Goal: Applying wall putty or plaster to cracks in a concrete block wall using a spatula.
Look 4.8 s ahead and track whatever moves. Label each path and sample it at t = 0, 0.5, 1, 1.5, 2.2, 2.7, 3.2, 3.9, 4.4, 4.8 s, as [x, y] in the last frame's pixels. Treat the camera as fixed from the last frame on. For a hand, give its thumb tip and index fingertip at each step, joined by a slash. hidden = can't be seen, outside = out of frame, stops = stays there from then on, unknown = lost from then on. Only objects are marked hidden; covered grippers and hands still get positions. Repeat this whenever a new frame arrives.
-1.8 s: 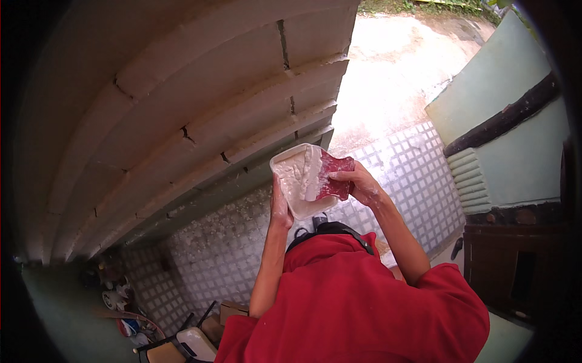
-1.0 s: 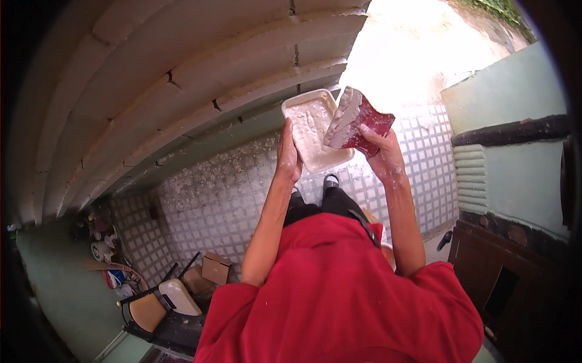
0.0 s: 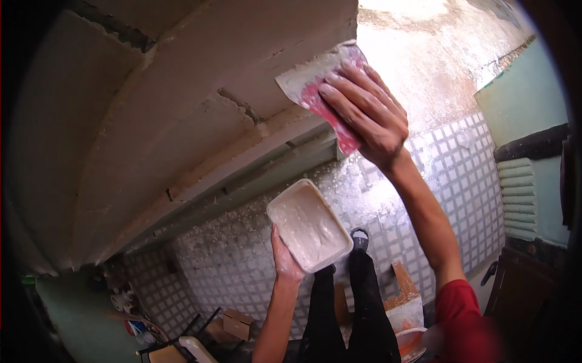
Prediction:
white rectangular putty tub: [309, 230] [300, 236] [300, 240] [301, 249] [303, 261] [299, 272] [296, 273] [289, 276] stops
red putty spatula: [329, 93] [316, 68] [285, 73] [262, 81] [272, 87] [305, 58] [327, 71] [303, 83] [252, 108] [281, 69]
right hand: [334, 110]/[327, 89] [314, 86]/[298, 73] [287, 93]/[269, 75] [270, 97]/[251, 82] [276, 106]/[257, 93] [305, 71]/[287, 62] [330, 85]/[328, 65] [302, 96]/[298, 72] [278, 115]/[257, 89] [289, 90]/[276, 59]

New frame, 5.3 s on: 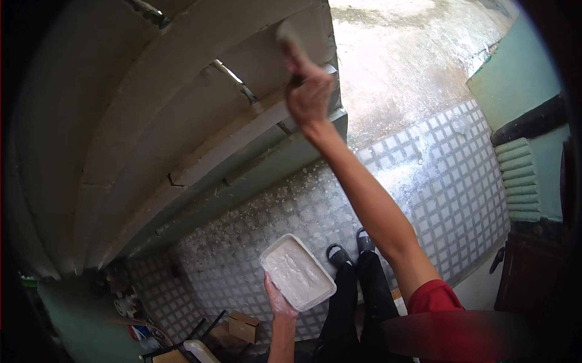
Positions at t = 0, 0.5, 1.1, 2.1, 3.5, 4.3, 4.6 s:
white rectangular putty tub: [297, 272] [296, 274] [294, 272] [315, 245] [325, 237] [323, 241] [318, 255]
red putty spatula: [291, 50] [290, 63] [244, 74] [342, 252] [352, 219] [276, 78] [292, 80]
left hand: [264, 273]/[282, 258] [263, 275]/[280, 260] [262, 272]/[278, 257] [281, 249]/[303, 229] [289, 235]/[311, 217] [289, 245]/[307, 226] [284, 258]/[301, 240]
right hand: [300, 72]/[289, 41] [303, 83]/[294, 53] [278, 80]/[252, 53] [342, 245]/[343, 239] [364, 225]/[360, 208] [287, 98]/[263, 82] [290, 96]/[274, 78]

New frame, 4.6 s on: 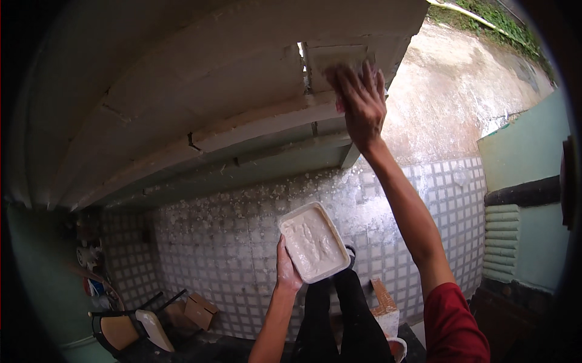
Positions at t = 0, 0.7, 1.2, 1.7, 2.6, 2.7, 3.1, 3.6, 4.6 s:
white rectangular putty tub: [314, 242] [317, 249] [316, 251] [314, 251] [310, 257] stops
red putty spatula: [350, 77] [341, 60] [356, 55] [335, 69] [355, 97] [344, 95] [353, 78] [345, 82] [392, 61]
left hand: [281, 235]/[301, 225] [283, 242]/[302, 233] [282, 243]/[300, 233] [280, 245]/[298, 235] [276, 251]/[295, 240] [274, 253]/[292, 243] stops
right hand: [342, 89]/[338, 70] [337, 80]/[328, 59] [349, 72]/[342, 53] [328, 89]/[319, 67] [360, 95]/[348, 101] [352, 88]/[341, 94] [355, 75]/[347, 75] [352, 73]/[340, 77] [388, 73]/[393, 47]

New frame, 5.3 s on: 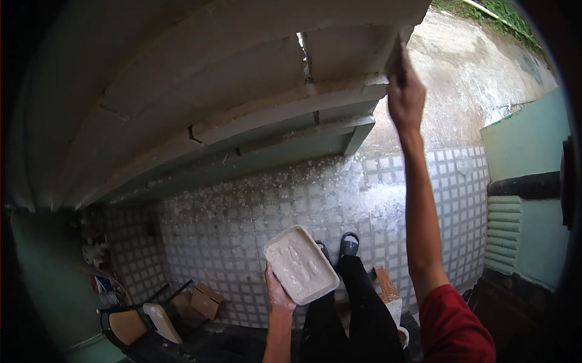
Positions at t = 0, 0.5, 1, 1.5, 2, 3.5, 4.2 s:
white rectangular putty tub: [301, 265] [300, 265] [299, 268] [281, 277] [248, 272] [254, 277] [253, 268]
red putty spatula: [400, 56] [312, 65] [350, 60] [297, 114] [300, 85] [289, 81] [265, 227]
left hand: [266, 263]/[283, 250] [266, 263]/[282, 249] [264, 268]/[279, 254] [246, 275]/[263, 261] [215, 267]/[232, 255] [220, 271]/[237, 260] [215, 260]/[237, 247]
right hand: [394, 70]/[402, 43] [315, 91]/[318, 55] [346, 85]/[353, 52] [297, 110]/[290, 109] [295, 71]/[290, 71] [287, 78]/[279, 72] [272, 239]/[275, 227]

